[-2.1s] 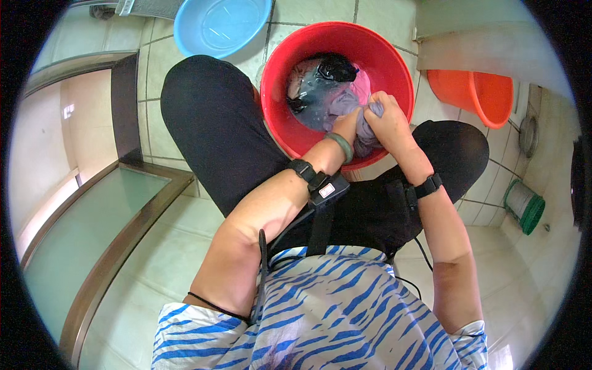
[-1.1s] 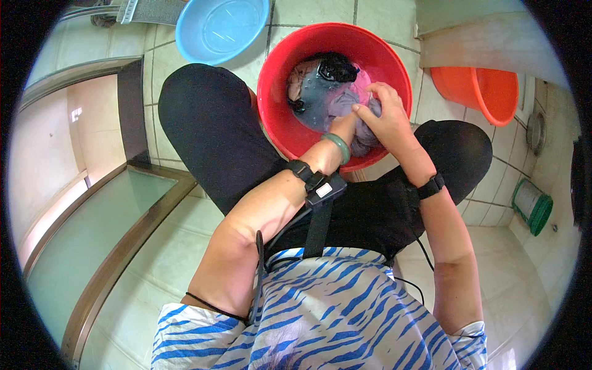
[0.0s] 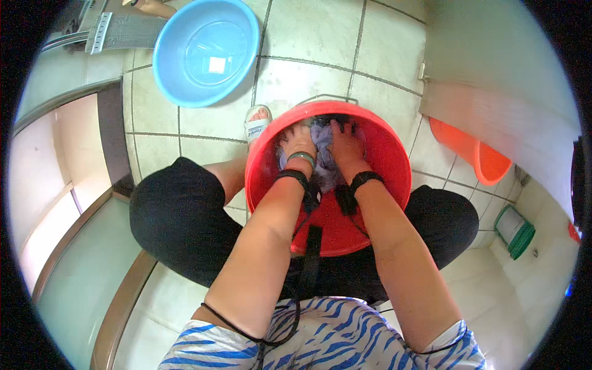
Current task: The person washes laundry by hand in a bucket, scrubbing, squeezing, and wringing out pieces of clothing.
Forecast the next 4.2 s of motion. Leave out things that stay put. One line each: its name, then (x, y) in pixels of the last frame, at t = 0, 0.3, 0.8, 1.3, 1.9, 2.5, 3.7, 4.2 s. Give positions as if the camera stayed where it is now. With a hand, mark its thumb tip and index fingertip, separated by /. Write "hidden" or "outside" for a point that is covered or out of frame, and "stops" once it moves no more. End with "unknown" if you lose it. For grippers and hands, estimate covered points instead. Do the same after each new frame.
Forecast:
lavender-gray garment: (322, 153) (328, 165) (317, 159) (318, 155) (334, 149) (314, 140) stops
left hand: (306, 137)/(305, 123) (301, 134)/(298, 128) (311, 163)/(308, 144) (330, 179)/(329, 161) (316, 136)/(317, 127) (300, 138)/(299, 129) (306, 144)/(303, 126) (305, 133)/(301, 121)
right hand: (332, 141)/(336, 118) (332, 128)/(336, 121) (340, 157)/(333, 148) (338, 141)/(338, 132) (345, 148)/(343, 137) (327, 138)/(328, 128) (327, 147)/(330, 130) (333, 120)/(334, 121)

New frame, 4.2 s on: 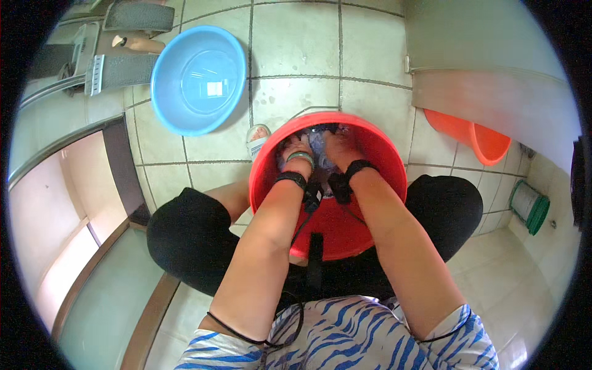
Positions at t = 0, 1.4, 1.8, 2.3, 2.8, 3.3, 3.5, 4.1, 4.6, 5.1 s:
lavender-gray garment: (317, 150) (324, 150) (319, 157) (320, 159) (298, 166) (328, 160) (338, 170) (337, 164) (345, 171) (311, 162)
left hand: (306, 145)/(300, 134) (319, 137)/(333, 150) (318, 137)/(339, 139) (338, 140)/(350, 143) (325, 137)/(338, 145) (340, 141)/(354, 143) (346, 147)/(360, 149) (341, 138)/(357, 143) (334, 141)/(355, 141) (324, 140)/(344, 152)
right hand: (329, 129)/(331, 129) (336, 165)/(333, 148) (335, 157)/(344, 155) (350, 140)/(357, 136) (322, 168)/(333, 166) (346, 148)/(356, 147) (352, 153)/(343, 154) (342, 148)/(354, 144) (354, 164)/(362, 150) (322, 184)/(328, 180)

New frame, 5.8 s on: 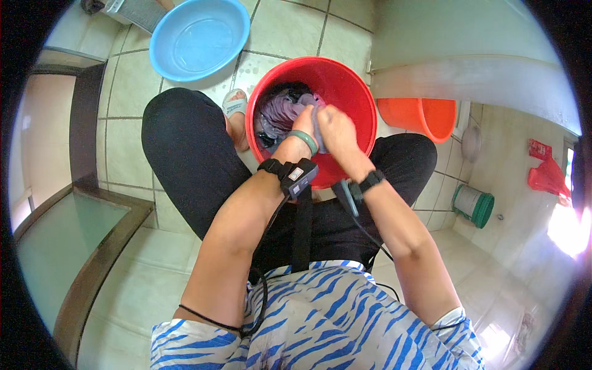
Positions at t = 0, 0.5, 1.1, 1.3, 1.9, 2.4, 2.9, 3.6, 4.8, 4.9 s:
lavender-gray garment: (296, 115) (317, 120) (304, 109) (306, 112) (291, 108) (286, 110) (302, 121) (314, 143) (310, 122) (311, 124)
left hand: (310, 102)/(320, 106) (324, 100)/(335, 103) (315, 91)/(331, 102) (318, 99)/(333, 104) (313, 92)/(330, 107) (312, 102)/(325, 111) (313, 107)/(327, 114) (305, 100)/(324, 111) (327, 127)/(326, 129) (302, 105)/(312, 107)
right hand: (320, 107)/(322, 114) (342, 92)/(318, 101) (316, 124)/(317, 122) (329, 99)/(333, 100) (315, 122)/(315, 113) (312, 112)/(317, 115) (322, 108)/(327, 112) (312, 141)/(311, 129) (329, 101)/(325, 99) (327, 103)/(321, 108)

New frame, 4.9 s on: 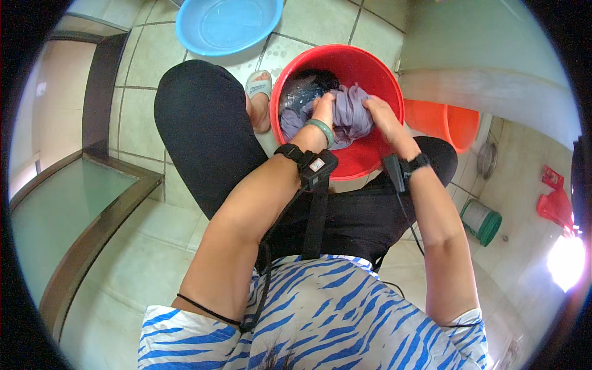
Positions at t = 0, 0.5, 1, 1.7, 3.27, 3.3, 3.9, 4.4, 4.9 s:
lavender-gray garment: (342, 115) (338, 121) (357, 115) (377, 94) (387, 75) (376, 74) (371, 91) (367, 72) (383, 75)
left hand: (336, 94)/(345, 98) (340, 101)/(350, 107) (348, 90)/(355, 99) (367, 59)/(361, 62) (391, 36)/(399, 44) (380, 31)/(389, 42) (383, 54)/(392, 64) (394, 42)/(397, 50) (374, 8)/(367, 16)
right hand: (362, 97)/(355, 100) (353, 100)/(355, 109) (386, 91)/(380, 97) (431, 88)/(416, 82) (432, 69)/(429, 58) (416, 69)/(413, 61) (380, 48)/(380, 53) (396, 59)/(373, 51) (447, 86)/(437, 80)

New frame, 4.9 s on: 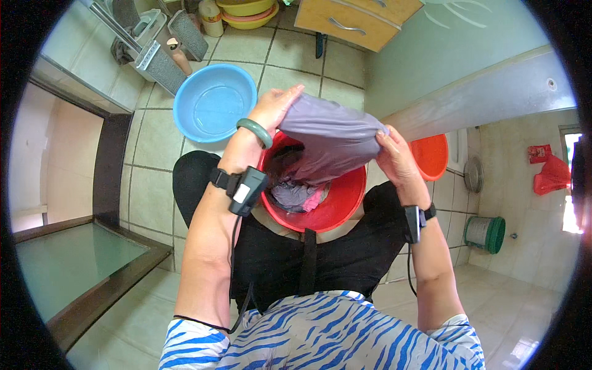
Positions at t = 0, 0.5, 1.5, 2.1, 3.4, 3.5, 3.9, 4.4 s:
lavender-gray garment: (326, 139) (325, 151) (322, 159) (329, 152) (317, 177) (316, 149) (331, 157) (362, 139)
left hand: (304, 88)/(305, 95) (326, 119)/(330, 122) (318, 118)/(326, 122) (338, 142)/(340, 144) (313, 118)/(324, 124) (305, 121)/(315, 128) (324, 134)/(324, 132) (347, 161)/(335, 138)
right hand: (379, 128)/(372, 126) (359, 149)/(361, 131) (319, 119)/(323, 124) (334, 115)/(336, 127) (306, 124)/(313, 128) (299, 134)/(305, 137) (351, 118)/(352, 119) (388, 95)/(377, 96)

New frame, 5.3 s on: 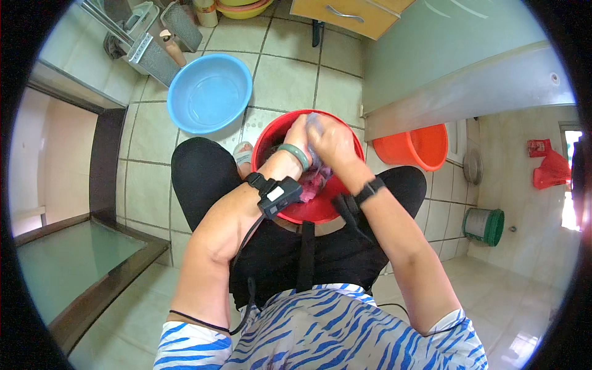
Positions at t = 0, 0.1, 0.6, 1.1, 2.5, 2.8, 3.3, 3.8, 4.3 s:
lavender-gray garment: (315, 151) (324, 152) (314, 153) (331, 155) (325, 138) (316, 143) (335, 143) (359, 126) (322, 151)
left hand: (314, 108)/(325, 116) (320, 116)/(330, 118) (311, 120)/(318, 125) (328, 143)/(317, 119) (321, 107)/(337, 115) (322, 111)/(327, 119) (331, 131)/(326, 117) (340, 140)/(347, 127) (318, 116)/(327, 121)
right hand: (312, 128)/(318, 127) (324, 118)/(330, 119) (312, 127)/(318, 129) (336, 126)/(339, 131) (340, 131)/(340, 131) (321, 121)/(329, 123) (344, 126)/(343, 118) (399, 96)/(392, 89) (328, 120)/(335, 125)

